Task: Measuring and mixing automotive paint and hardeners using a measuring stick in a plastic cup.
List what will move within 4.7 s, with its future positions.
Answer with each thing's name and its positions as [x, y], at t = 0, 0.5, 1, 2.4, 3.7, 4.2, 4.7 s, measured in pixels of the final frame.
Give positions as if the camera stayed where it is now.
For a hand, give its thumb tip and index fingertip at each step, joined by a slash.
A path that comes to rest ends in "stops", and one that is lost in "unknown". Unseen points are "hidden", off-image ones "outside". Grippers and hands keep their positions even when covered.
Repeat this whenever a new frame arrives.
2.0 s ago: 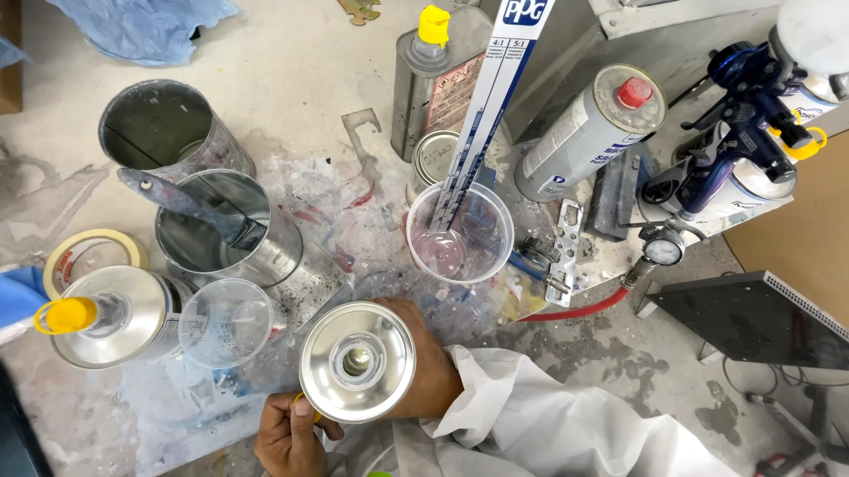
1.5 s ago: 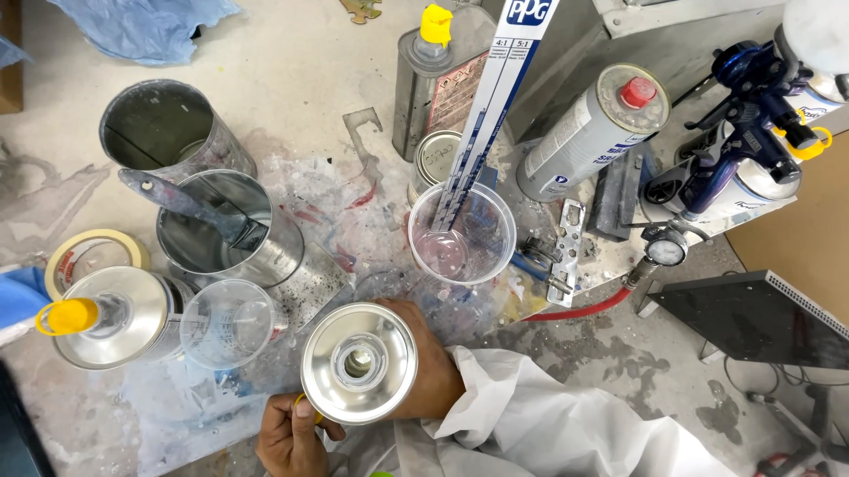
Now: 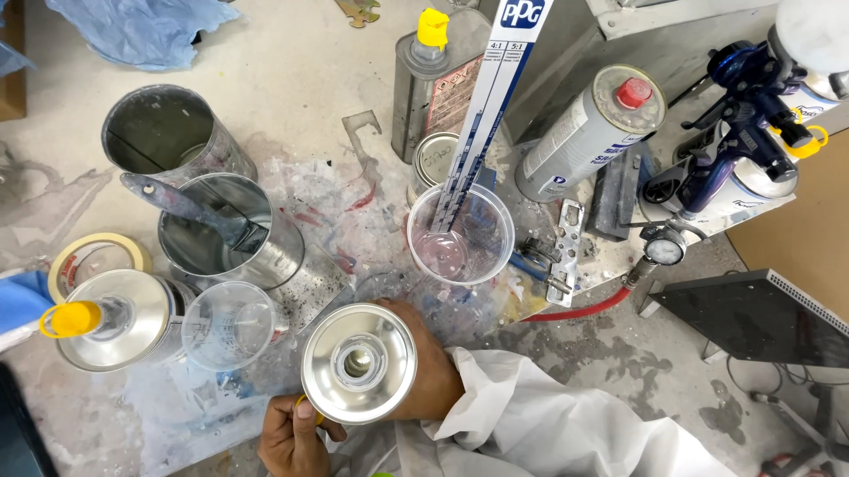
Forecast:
round metal can with white and orange label: [361, 362] [398, 361] [574, 344] [582, 269] [585, 260] [592, 244] [592, 241]
yellow plastic cap with ring: [306, 407] [313, 403] [312, 412] [315, 419] stops
left hand: [302, 403]/[315, 409] [304, 402]/[313, 408] [304, 409]/[308, 418] [310, 419]/[317, 421] stops
right hand: [357, 398]/[362, 312] [424, 438]/[442, 357] [533, 426]/[569, 354] [580, 343]/[622, 217] [584, 337]/[630, 197] [583, 328]/[646, 179] [581, 328]/[646, 174]

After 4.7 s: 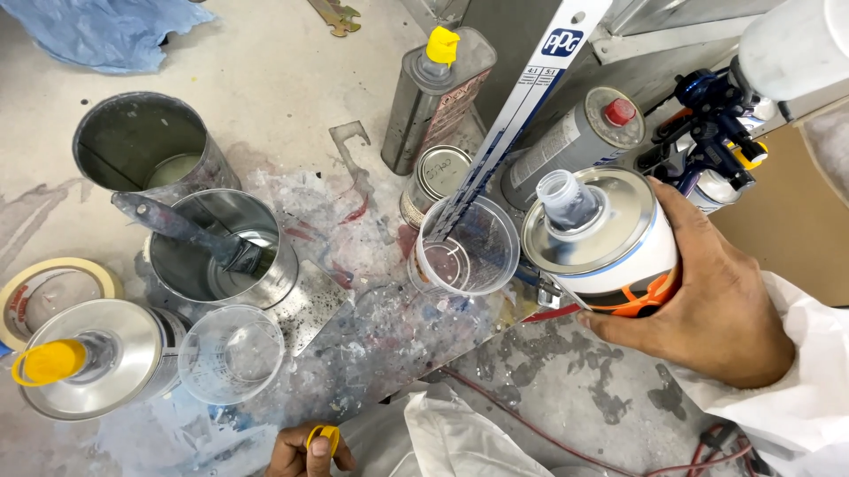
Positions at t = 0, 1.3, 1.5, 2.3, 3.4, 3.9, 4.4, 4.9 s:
round metal can with white and orange label: [605, 244] [595, 256] [594, 257] [587, 262] [586, 263] [588, 264] [588, 261] [600, 250]
right hand: [597, 323]/[652, 184] [589, 336]/[637, 200] [591, 337]/[637, 200] [585, 339]/[629, 207] [584, 339]/[627, 208] [587, 340]/[628, 209] [587, 338]/[632, 206] [588, 331]/[643, 197]

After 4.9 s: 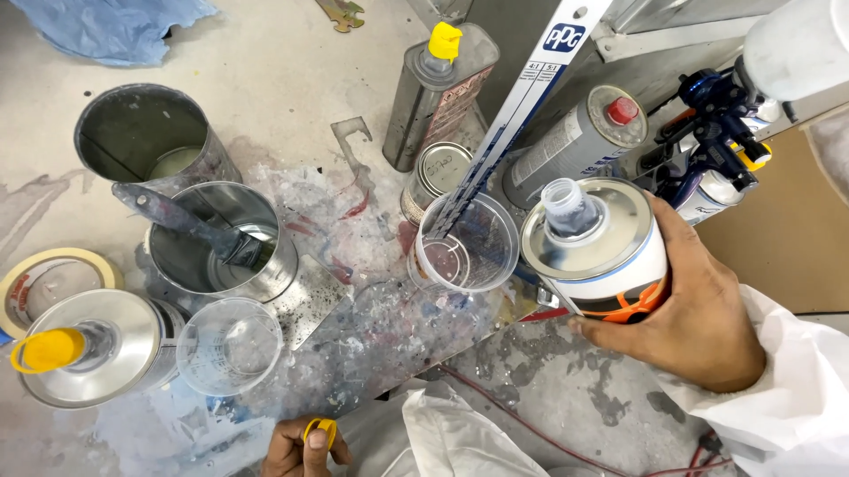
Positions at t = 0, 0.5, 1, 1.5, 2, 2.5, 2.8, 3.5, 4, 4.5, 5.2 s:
round metal can with white and orange label: [596, 250] [594, 254] [618, 275] [624, 345] [620, 349] [631, 355] [640, 360] [633, 352] stops
yellow plastic cap with ring: [321, 431] [358, 395] [432, 252] [443, 171] [470, 172] [466, 95] [472, 89] [455, 165] [448, 172] [440, 174] [437, 175]
PPG measuring stick: [511, 122] [511, 122] [511, 122] [489, 128] [514, 126] [520, 82] [529, 80] [499, 114] [490, 129] [487, 128] [486, 119]
left hand: [314, 430]/[321, 436] [362, 408]/[352, 412] [473, 244]/[473, 218] [477, 178]/[460, 143] [505, 168]/[481, 179] [529, 96]/[504, 114] [536, 85]/[517, 111] [496, 167]/[477, 176] [486, 173]/[473, 174] [468, 188]/[467, 169] [459, 189]/[458, 169]
right hand: [583, 332]/[639, 198] [584, 336]/[633, 202] [591, 349]/[649, 227] [589, 411]/[639, 310] [590, 415]/[636, 325] [600, 423]/[645, 332] [606, 428]/[655, 331] [600, 418]/[651, 322] [596, 413]/[644, 322] stops

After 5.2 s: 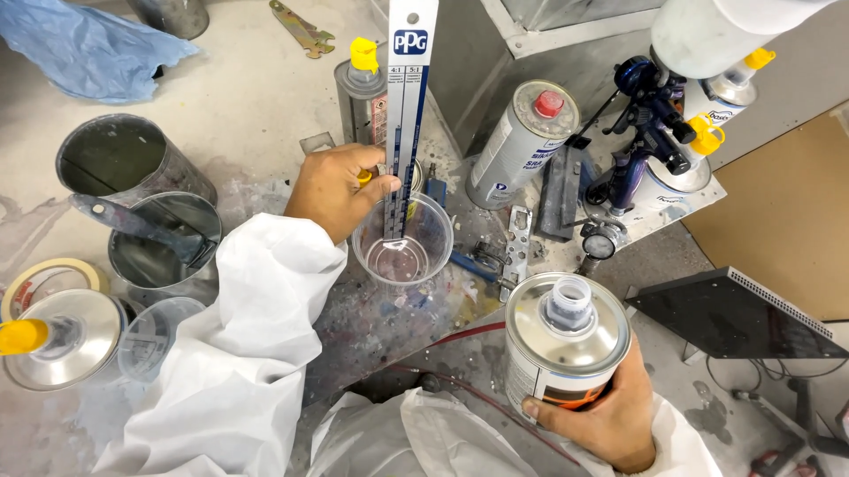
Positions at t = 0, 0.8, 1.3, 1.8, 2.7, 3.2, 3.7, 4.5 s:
round metal can with white and orange label: [565, 343] [563, 346] [564, 347] [563, 348] [562, 348] [564, 349] [555, 347] [523, 273]
yellow plastic cap with ring: [363, 176] [366, 180] [364, 180] [366, 180] [364, 180] [330, 206] [345, 392] [343, 398]
left hand: [387, 188]/[384, 169] [385, 190]/[385, 165] [385, 194]/[384, 154] [385, 192]/[385, 164] [388, 193]/[383, 153] [375, 195]/[346, 155] [347, 407]/[350, 374] [362, 404]/[346, 383]
right hand: [534, 411]/[583, 315] [529, 411]/[582, 315] [533, 413]/[582, 321] [530, 414]/[584, 319] [530, 414]/[580, 321] [526, 411]/[580, 314] [517, 407]/[552, 325] [515, 347]/[551, 230]

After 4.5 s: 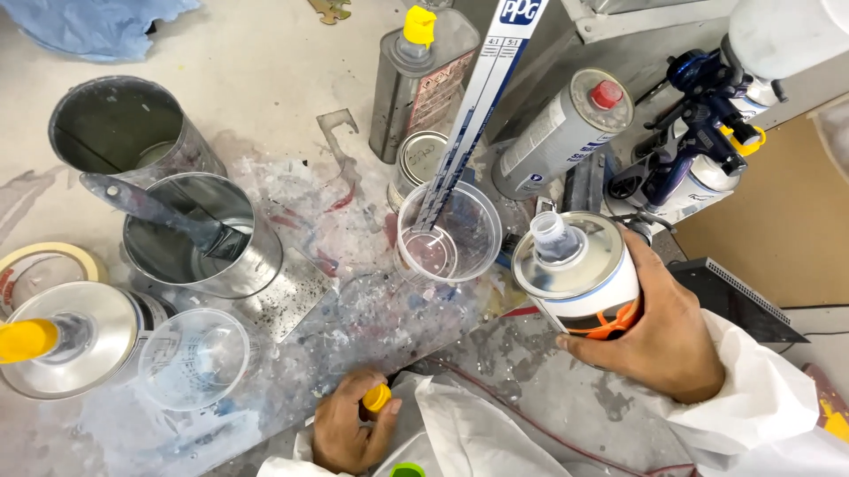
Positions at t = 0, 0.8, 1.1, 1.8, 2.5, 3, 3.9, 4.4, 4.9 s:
round metal can with white and orange label: [580, 274] [567, 262] [565, 258] [572, 234] [570, 243] [570, 241] [567, 228] stops
right hand: [569, 349]/[612, 231] [574, 332]/[600, 208] [573, 330]/[602, 200] [575, 318]/[615, 172] [576, 324]/[609, 183] [576, 323]/[612, 180] [572, 311]/[610, 165] [573, 311]/[607, 166] [572, 314]/[601, 172]

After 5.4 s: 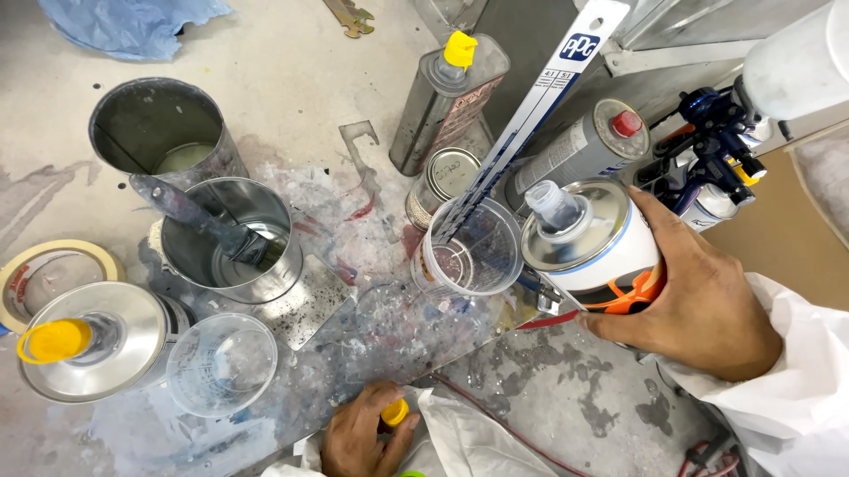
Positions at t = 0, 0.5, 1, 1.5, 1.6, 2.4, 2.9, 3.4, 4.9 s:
round metal can with white and orange label: [594, 248] [592, 245] [595, 244] [597, 247] [598, 250] [570, 335] [484, 342] [447, 365] [389, 332]
yellow plastic cap with ring: [394, 412] [395, 412] [395, 412] [395, 410] [397, 408] [450, 420] [472, 469] outside [26, 446]
crumpled off-white rag: [155, 236] [155, 236] [155, 236] [155, 236] [155, 236] [155, 236] [155, 236] [155, 236] [151, 353]
left hand: [416, 421]/[397, 393] [416, 420]/[399, 394] [416, 420]/[399, 393] [416, 418]/[403, 393] [414, 418]/[406, 392] [480, 447]/[448, 405] outside/[473, 470] outside [114, 429]/[116, 368]
right hand: [596, 328]/[639, 191] [592, 326]/[636, 187] [593, 328]/[637, 185] [596, 332]/[632, 188] [595, 332]/[630, 191] [556, 388]/[586, 311] [524, 413]/[543, 357] [462, 449]/[464, 371] [379, 400]/[402, 335]

